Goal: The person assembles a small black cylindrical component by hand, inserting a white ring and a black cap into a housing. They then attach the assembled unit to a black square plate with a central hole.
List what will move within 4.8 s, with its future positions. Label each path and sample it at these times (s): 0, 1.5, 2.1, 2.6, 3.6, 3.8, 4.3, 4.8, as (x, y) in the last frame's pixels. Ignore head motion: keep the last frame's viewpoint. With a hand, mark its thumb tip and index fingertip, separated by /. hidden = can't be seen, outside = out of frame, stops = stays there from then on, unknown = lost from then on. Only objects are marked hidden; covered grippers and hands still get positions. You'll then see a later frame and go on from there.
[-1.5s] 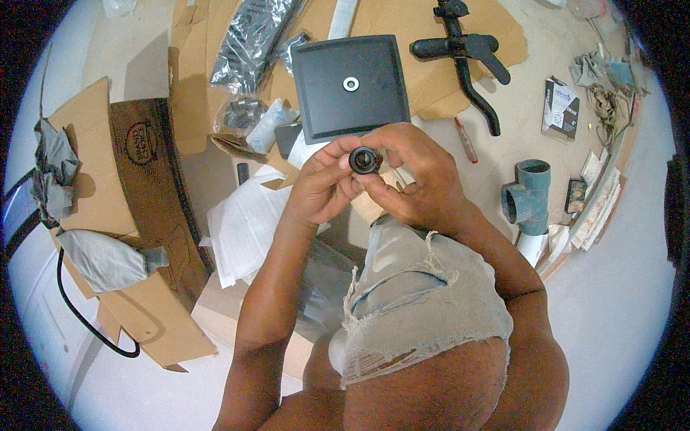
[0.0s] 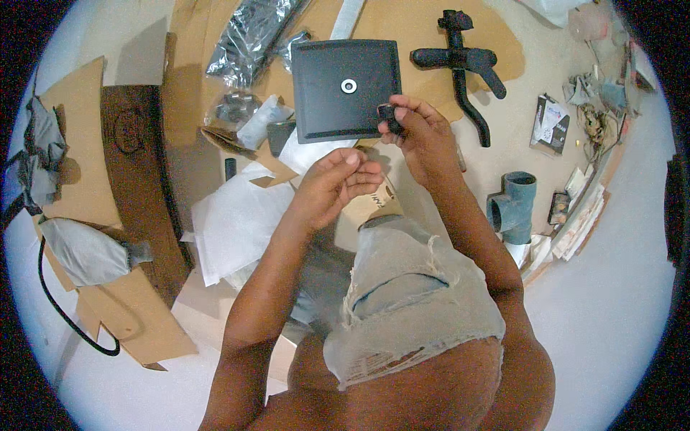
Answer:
black square shower head: (348, 88) (348, 88) (353, 86) (366, 85) (364, 89) stops
small black cylindrical connector: (389, 117) (366, 80) (372, 80) (394, 86) (387, 90) stops
left hand: (351, 154)/(365, 155) (369, 208)/(366, 200) (326, 86)/(315, 86) (353, 81)/(337, 76) (350, 82)/(332, 93) stops
right hand: (396, 113)/(390, 102) (362, 88)/(365, 70) (360, 88)/(374, 71) (386, 99)/(393, 81) (379, 103)/(382, 82) stops

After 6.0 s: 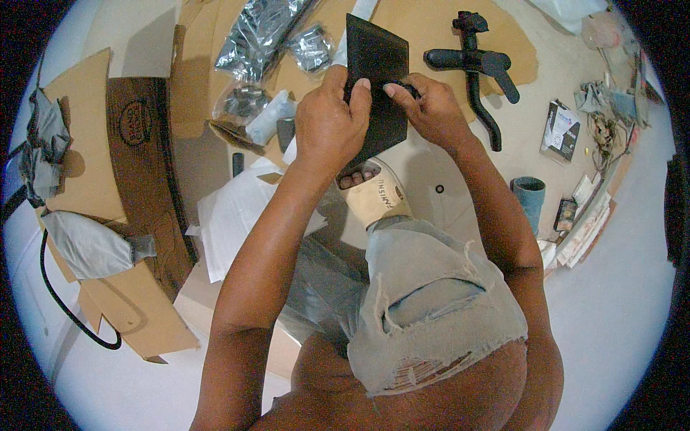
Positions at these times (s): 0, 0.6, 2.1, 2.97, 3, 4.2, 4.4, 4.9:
black square shower head: (378, 89) (376, 89) (359, 92) (360, 96) (360, 96) (366, 89) stops
small black cylindrical connector: (403, 91) (402, 91) (377, 90) (379, 96) (379, 96) (388, 90) (398, 83) (395, 88)
left hand: (366, 83)/(347, 93) (363, 82)/(345, 89) (328, 86)/(318, 92) (328, 91)/(318, 94) (328, 90)/(318, 94) (342, 82)/(329, 83) (340, 83)/(329, 83) (335, 84)/(326, 84)
right hand: (389, 93)/(403, 88) (390, 99)/(401, 84) (386, 101)/(384, 85) (394, 96)/(386, 91) (393, 97)/(386, 91) (380, 99)/(385, 78) (392, 97)/(395, 74) (393, 103)/(391, 72)

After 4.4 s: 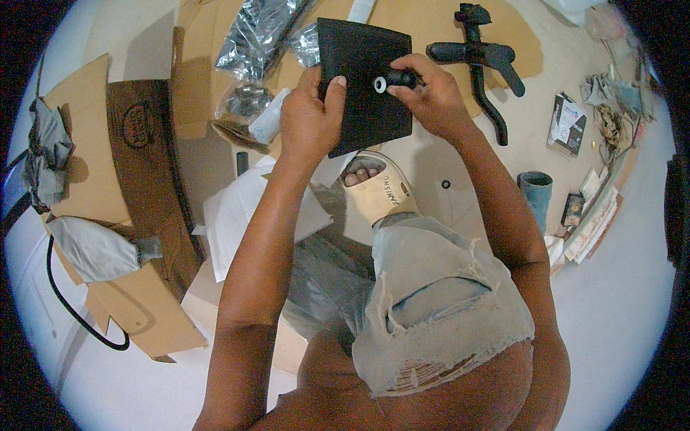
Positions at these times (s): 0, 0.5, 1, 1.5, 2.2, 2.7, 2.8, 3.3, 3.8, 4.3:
small black cylindrical connector: (401, 78) (399, 82) (401, 81) (393, 93) (378, 115) (383, 148) (380, 145) (381, 130) (373, 136) (372, 135)
left hand: (342, 79)/(330, 79) (337, 81)/(328, 80) (330, 82)/(318, 84) (325, 98)/(309, 87) (355, 115)/(365, 107) (375, 151)/(374, 140) (379, 150)/(372, 136) (377, 140)/(371, 128) (366, 135)/(370, 130) (357, 130)/(373, 127)
right hand: (395, 92)/(398, 69) (396, 98)/(393, 66) (401, 99)/(395, 68) (392, 110)/(390, 79) (383, 134)/(385, 103) (382, 163)/(389, 135) (381, 159)/(386, 134) (383, 147)/(385, 123) (381, 152)/(383, 128) (382, 148)/(380, 131)

